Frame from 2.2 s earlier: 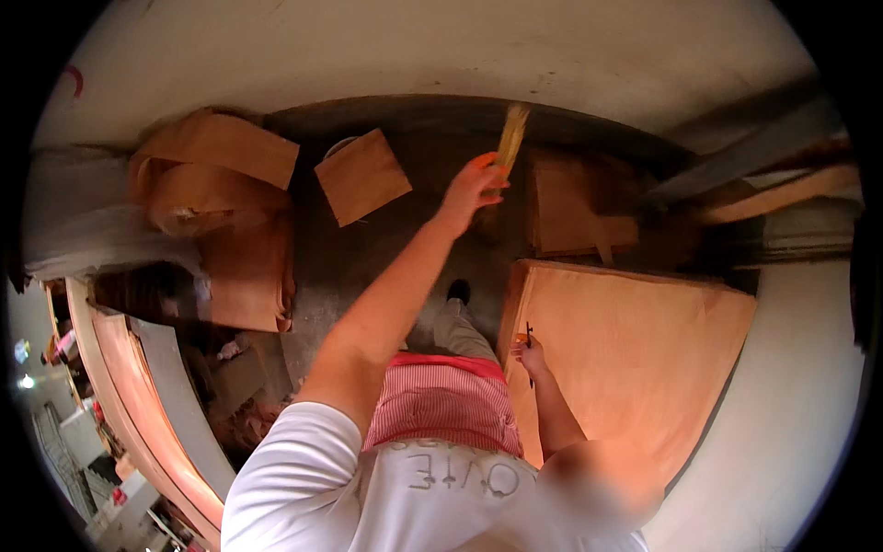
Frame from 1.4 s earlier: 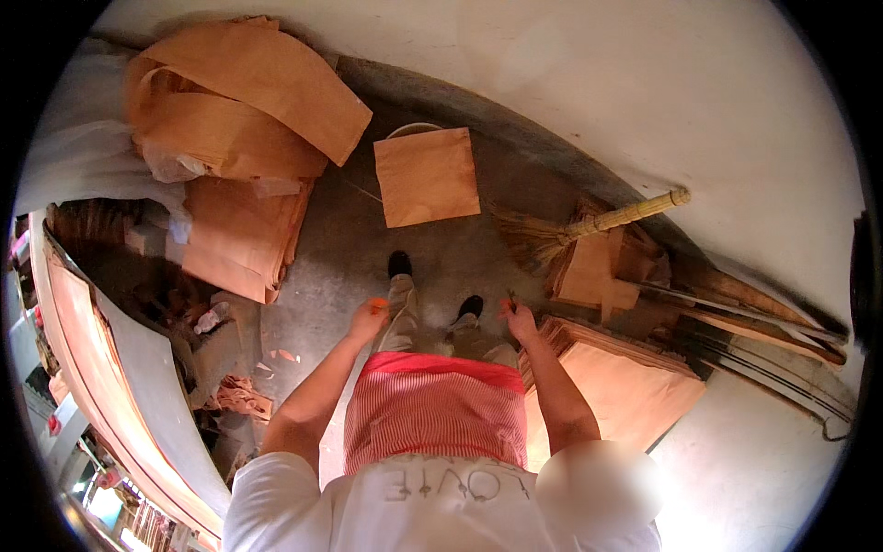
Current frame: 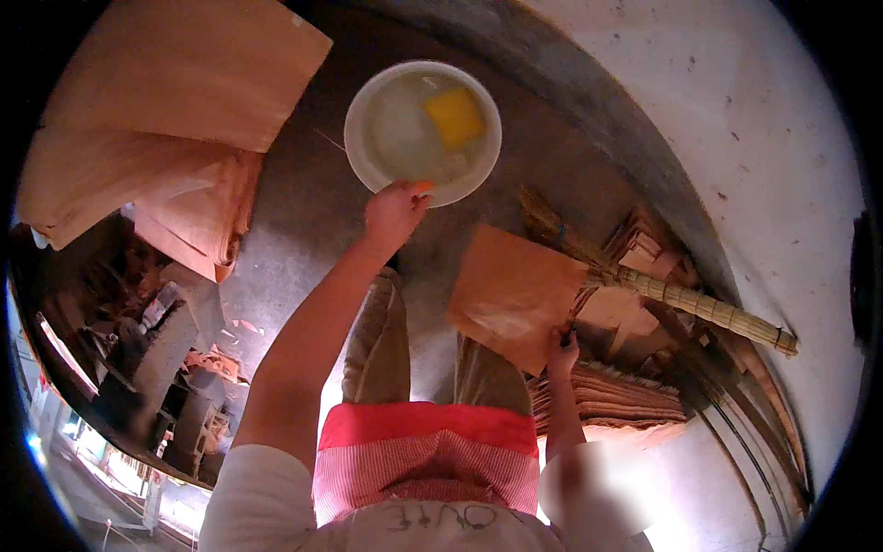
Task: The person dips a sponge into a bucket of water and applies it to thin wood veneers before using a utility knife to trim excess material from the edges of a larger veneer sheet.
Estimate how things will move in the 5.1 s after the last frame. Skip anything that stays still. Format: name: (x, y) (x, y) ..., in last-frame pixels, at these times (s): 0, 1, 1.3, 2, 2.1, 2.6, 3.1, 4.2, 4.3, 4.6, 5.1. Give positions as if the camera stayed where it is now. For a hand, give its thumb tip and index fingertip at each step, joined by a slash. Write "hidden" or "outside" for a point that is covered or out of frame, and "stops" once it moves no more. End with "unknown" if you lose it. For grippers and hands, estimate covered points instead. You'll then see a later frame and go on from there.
small square veneer sheet: (516, 295) (509, 278) (510, 266) (502, 293) (493, 307) (426, 445) (374, 458) (341, 462) (340, 463) (337, 468) (339, 475)
clear plastic cup: hidden (397, 164) (397, 164) (405, 110) (401, 111) (266, 368) (321, 461) (341, 459) (342, 459) (245, 443) (283, 449)
black utility knife: (567, 334) (557, 322) (561, 314) (553, 331) (554, 339) (536, 402) (454, 422) (378, 439) (377, 440) (367, 447) (366, 453)
left hand: (426, 201)/(429, 187) (402, 148)/(401, 143) (392, 113)/(393, 109) (395, 115)/(395, 107) (379, 136)/(381, 127) (265, 415)/(263, 407) (312, 482)/(314, 482) (320, 467)/(322, 466) (320, 467)/(322, 465) (240, 462)/(243, 461) (278, 467)/(281, 466)
right hand: (556, 329)/(558, 329) (544, 321)/(545, 322) (549, 311)/(548, 308) (540, 327)/(545, 325) (542, 335)/(551, 328) (519, 401)/(535, 390) (442, 423)/(449, 414) (383, 444)/(383, 441) (382, 444)/(382, 442) (372, 450)/(375, 449) (371, 455)/(372, 454)

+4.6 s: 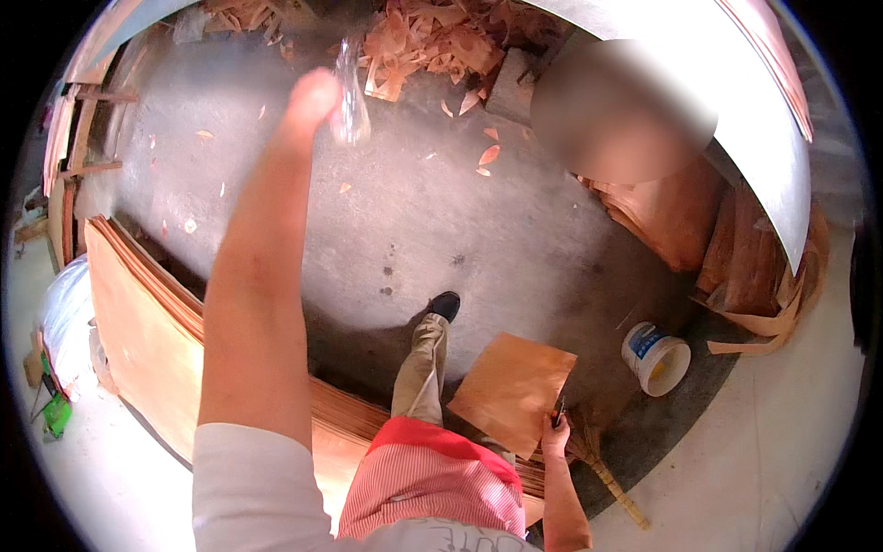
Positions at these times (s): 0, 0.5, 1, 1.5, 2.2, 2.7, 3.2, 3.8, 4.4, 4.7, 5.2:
small square veneer sheet: (512, 391) (512, 395) (519, 396) (512, 401) (535, 407) (582, 435) (585, 454) (576, 425) (591, 417) (591, 418) (590, 429)
clear plastic cup: (349, 116) (345, 207) (348, 360) (396, 45) (317, 347) (536, 345) (671, 370) (661, 367) (653, 364) (650, 363) (661, 369)
black utility knife: (559, 411) (559, 414) (564, 412) (558, 422) (569, 434) (583, 469) (573, 488) (562, 460) (577, 454) (578, 454) (579, 466)
left hand: (331, 104)/(327, 109) (322, 204)/(328, 214) (348, 335)/(344, 338) (384, 60)/(376, 64) (324, 338)/(315, 337) (571, 361)/(561, 357) (680, 384)/(680, 379) (644, 353)/(642, 351) (638, 366)/(636, 362) (656, 371)/(654, 368) (669, 381)/(669, 378)
right hand: (546, 414)/(548, 416) (545, 417)/(548, 417) (551, 418)/(554, 418) (544, 427)/(548, 428) (559, 437)/(561, 435) (586, 466)/(584, 463) (578, 482)/(572, 480) (567, 454)/(561, 453) (580, 448)/(577, 448) (581, 448)/(577, 447) (584, 460)/(577, 459)

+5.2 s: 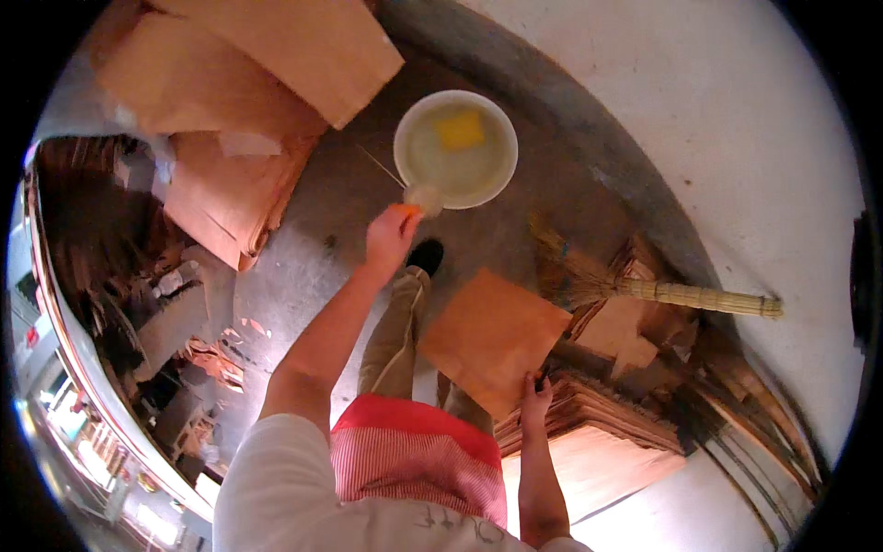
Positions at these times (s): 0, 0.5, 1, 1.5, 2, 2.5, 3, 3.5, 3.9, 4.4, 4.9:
small square veneer sheet: (494, 341) (494, 389) (407, 442) (342, 464) (342, 453) (332, 459) (334, 460) (316, 462) (348, 465) (394, 426) (555, 359)
clear plastic cup: (424, 200) (302, 427) (312, 471) (255, 514) (356, 510) outside (374, 512) (327, 531) (349, 518) (309, 462) (388, 295)
black utility knife: (541, 379) (569, 385) (420, 445) (325, 475) (321, 470) (305, 477) (308, 478) (294, 485) (353, 477) (461, 429) (608, 388)
left hand: (416, 219)/(414, 215) (307, 435)/(304, 430) (303, 474)/(307, 472) (260, 516)/(263, 515) (346, 511)/(350, 509) outside (370, 514)/(372, 513) (320, 531)/(325, 533) (336, 516)/(338, 512) (299, 456)/(298, 455) (379, 295)/(375, 290)
right hand: (531, 374)/(535, 371) (553, 388)/(563, 374) (416, 447)/(417, 440) (332, 480)/(336, 476) (326, 474)/(328, 468) (313, 482)/(314, 476) (317, 484)/(316, 476) (302, 490)/(303, 484) (359, 482)/(360, 477) (454, 431)/(462, 418) (596, 389)/(601, 378)

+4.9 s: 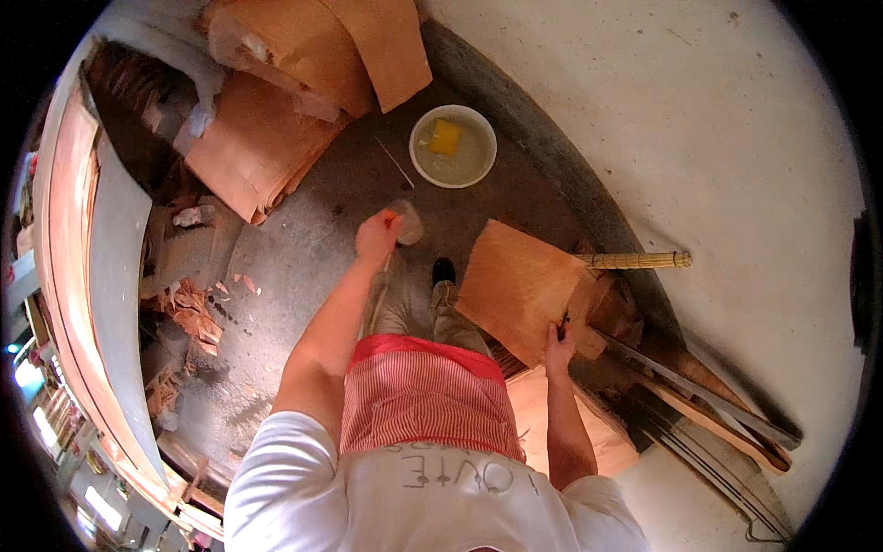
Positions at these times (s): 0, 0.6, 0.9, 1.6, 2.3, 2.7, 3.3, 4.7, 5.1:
small square veneer sheet: (520, 288) (494, 206) (460, 148) (430, 139) stops
black utility knife: (563, 327) (546, 274) (513, 213) (504, 220) (465, 264) (448, 304) (178, 371) (105, 359) (106, 375)
large veneer sheet: (72, 276) (72, 276) (72, 276) (72, 276) (72, 276) (72, 276) (72, 276) (89, 366) (83, 360)
left hand: (399, 220)/(394, 220) (391, 306)/(383, 281) (388, 324)/(379, 305) (380, 325)/(375, 308) (361, 386)/(354, 379) (305, 404)/(305, 392) (229, 446)/(234, 438) (136, 431)/(140, 429) (135, 429)/(137, 426)
right hand: (553, 325)/(557, 320) (539, 261)/(544, 262) (513, 196)/(519, 201) (494, 210)/(504, 216) (463, 263)/(467, 252) (431, 303)/(445, 302) (168, 371)/(171, 371) (96, 355)/(96, 348) (99, 372)/(99, 365)

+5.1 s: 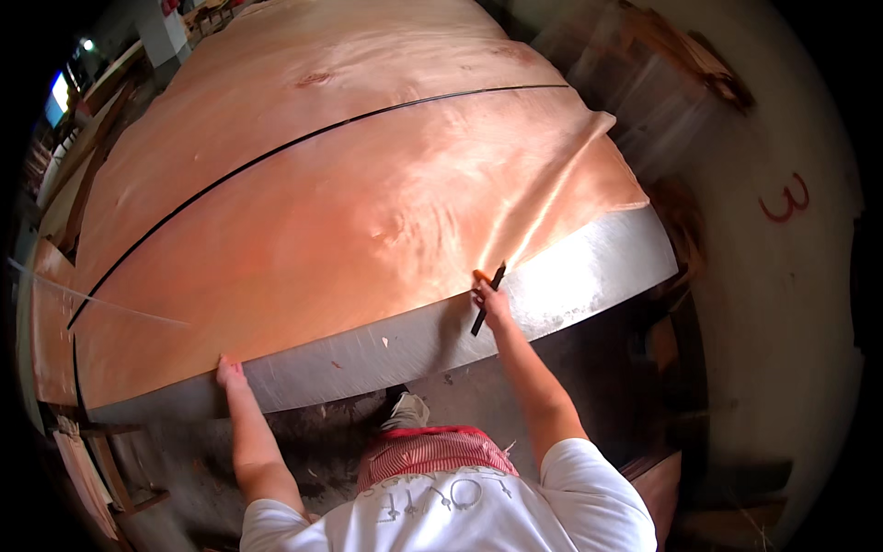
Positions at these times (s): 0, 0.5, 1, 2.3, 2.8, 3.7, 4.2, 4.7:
black utility knife: (488, 298) (499, 308) (500, 312) (497, 323) (431, 218) (342, 61) (306, 212) (349, 283)
large veneer sheet: (345, 214) (368, 227) (335, 220) (280, 244) (312, 239) stops
long thin black strip: (310, 134) (310, 134) (310, 134) (310, 134) (310, 134) (310, 134) (274, 247) (279, 229)
short piece of white tape: hidden hidden hidden hidden hidden (339, 82) (305, 237) (345, 299)
left hand: (222, 353)/(226, 354) (207, 333)/(210, 334) (202, 338)/(207, 339) (222, 374)/(225, 377) (249, 382)/(254, 389) (247, 341)/(254, 346) (212, 267)/(226, 273) (212, 233)/(219, 238)
right hand: (482, 283)/(479, 277) (484, 288)/(480, 284) (498, 287)/(491, 284) (484, 307)/(479, 306) (414, 209)/(414, 210) (343, 32)/(338, 34) (308, 195)/(303, 198) (339, 271)/(341, 260)

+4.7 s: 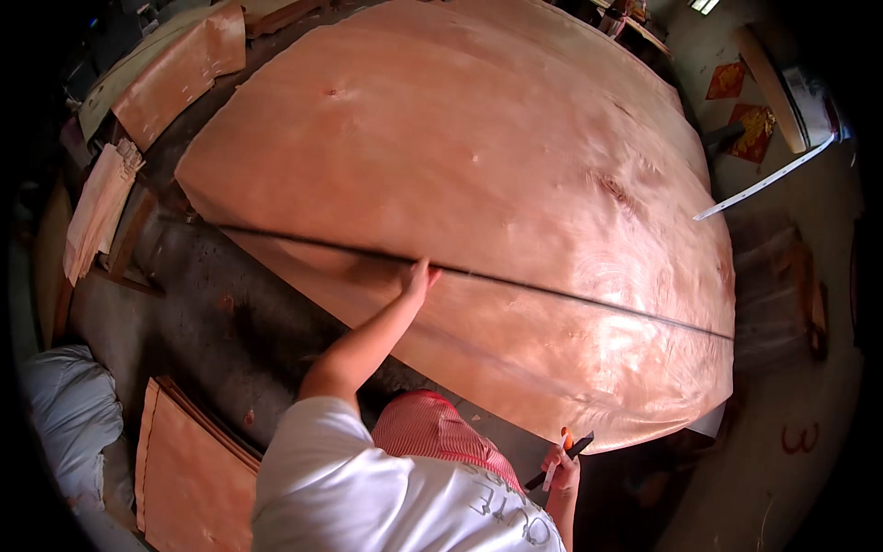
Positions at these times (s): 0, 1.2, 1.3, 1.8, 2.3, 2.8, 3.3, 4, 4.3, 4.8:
black utility knife: (561, 461) (426, 311) (424, 310) (420, 307) (430, 295) (430, 309) (297, 262) (232, 275) (215, 216) (205, 187)
long thin black strip: (483, 276) (509, 83) stops
short piece of white tape: (552, 469) (409, 298) (407, 296) (403, 306) (411, 298) (420, 290) (301, 243) (244, 254) (226, 201) (214, 175)
left hand: (429, 250)/(432, 258) (388, 323)/(384, 291) (388, 321)/(383, 289) (394, 325)/(398, 296) (391, 318)/(393, 305) (337, 225)/(336, 205) (251, 211)/(252, 184) (209, 165)/(209, 144) (203, 162)/(209, 140) (204, 143)/(214, 126)
right hand: (562, 449)/(562, 429) (414, 302)/(415, 300) (412, 301)/(414, 299) (404, 310)/(412, 310) (424, 306)/(427, 311) (424, 298)/(424, 304) (298, 251)/(296, 257) (239, 261)/(237, 267) (221, 207)/(218, 213) (209, 181)/(206, 185)

